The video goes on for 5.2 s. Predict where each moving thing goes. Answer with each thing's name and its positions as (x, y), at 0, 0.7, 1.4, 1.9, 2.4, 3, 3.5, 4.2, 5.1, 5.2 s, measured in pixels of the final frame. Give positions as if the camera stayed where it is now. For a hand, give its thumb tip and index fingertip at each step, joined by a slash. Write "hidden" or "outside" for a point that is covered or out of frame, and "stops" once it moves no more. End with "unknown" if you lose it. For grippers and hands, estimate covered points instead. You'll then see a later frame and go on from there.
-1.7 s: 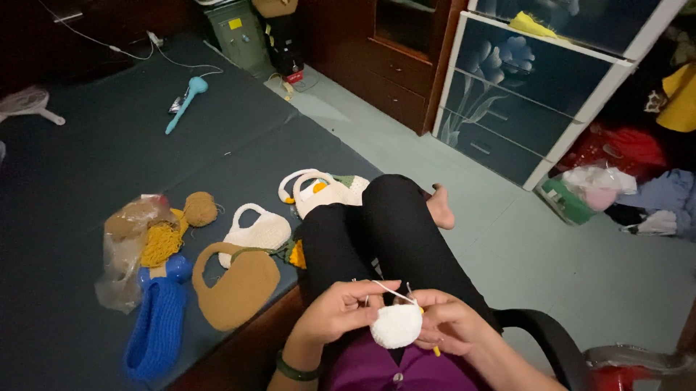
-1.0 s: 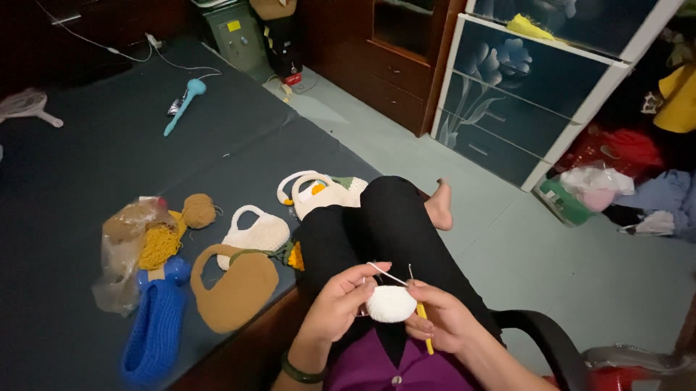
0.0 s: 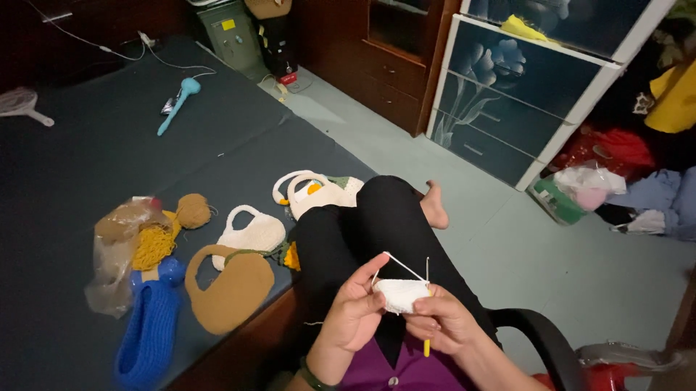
small white crochet piece with yarn: (401, 295) (393, 289) (393, 298) (389, 311) (397, 311) (399, 317) (404, 336) (400, 292) (384, 300) (383, 301)
yellow-handled crochet hook: (427, 310) (423, 305) (421, 309) (423, 303) (432, 303) (429, 304) (434, 314) (429, 296) (413, 297) (413, 299)
left hand: (384, 296)/(386, 257) (370, 279)/(379, 254) (372, 285)/(387, 260) (378, 306)/(386, 269) (376, 310)/(392, 276) (360, 290)/(359, 279) (364, 317)/(392, 323) (421, 297)/(410, 257) (401, 308)/(397, 260) (402, 312)/(400, 262)
right hand: (413, 305)/(395, 300) (419, 280)/(402, 295) (412, 292)/(403, 296) (411, 314)/(406, 311) (415, 308)/(406, 307) (420, 317)/(418, 319) (422, 327)/(418, 326) (429, 301)/(419, 293) (416, 305)/(402, 290) (417, 307)/(404, 294)

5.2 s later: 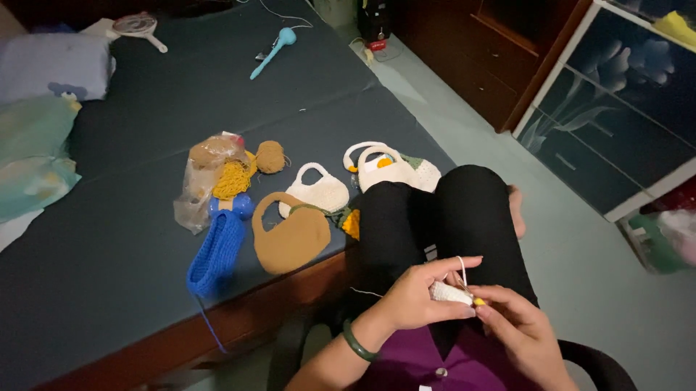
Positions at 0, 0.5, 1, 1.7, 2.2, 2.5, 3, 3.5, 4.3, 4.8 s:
small white crochet piece with yarn: (451, 294) (434, 300) (437, 307) (430, 312) (446, 302) (442, 300) (437, 298) (428, 309) (438, 315) (427, 319)
yellow-handled crochet hook: (478, 302) (462, 306) (465, 314) (461, 312) (457, 310) (456, 309) (462, 307) (468, 320) (470, 314) (473, 317)
left hand: (471, 313)/(480, 261) (449, 313)/(459, 269) (447, 316)/(470, 275) (444, 316)/(467, 284) (444, 296)/(467, 273) (446, 287)/(462, 264) (447, 295)/(443, 250) (432, 308)/(452, 272) (449, 323)/(435, 310) (437, 329)/(465, 285)
right hand: (481, 311)/(470, 294) (466, 310)/(452, 296) (466, 317)/(453, 302) (483, 330)/(455, 316) (469, 317)/(453, 299) (457, 309)/(454, 310) (459, 310)/(461, 308) (472, 325)/(454, 309) (478, 321)/(465, 309) (485, 328)/(468, 317)

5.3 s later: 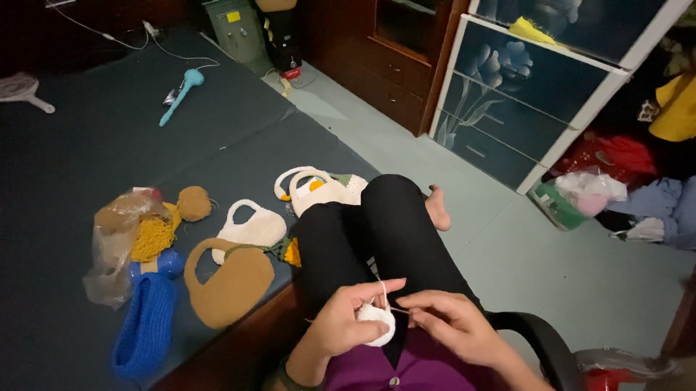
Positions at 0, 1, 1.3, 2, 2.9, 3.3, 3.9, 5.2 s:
small white crochet piece with yarn: (376, 324) (377, 320) (384, 307) (374, 307) (380, 299) (376, 319) (369, 326) (378, 315)
yellow-handled crochet hook: (410, 313) hidden hidden hidden (401, 297) (403, 303) (409, 311) hidden
left hand: (385, 329)/(400, 303) (380, 316)/(400, 284) (381, 300)/(402, 279) (372, 302)/(384, 262) (389, 296)/(389, 291) (383, 314)/(378, 310) (375, 325)/(378, 319) (383, 312)/(392, 263)
right hand: (416, 317)/(398, 302) (432, 318)/(395, 311) (426, 315)/(394, 299) (421, 310)/(390, 293) (406, 301)/(395, 289) (420, 311)/(401, 303) (425, 312)/(407, 313) (434, 319)/(394, 305)

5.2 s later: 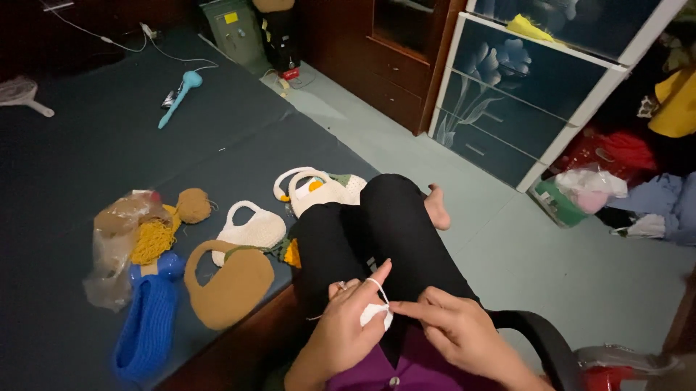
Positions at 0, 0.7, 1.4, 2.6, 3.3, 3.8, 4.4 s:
left hand: (381, 312)/(390, 263) (380, 297)/(369, 248) (379, 304)/(379, 302) (386, 319)/(389, 262) (394, 325)/(398, 271) (390, 316)/(395, 275) (384, 301)/(400, 276)
right hand: (432, 318)/(393, 304) (415, 304)/(393, 288) (415, 309)/(387, 294) (419, 310)/(403, 301) (418, 315)/(399, 301) (429, 317)/(400, 313) (435, 316)/(396, 298)

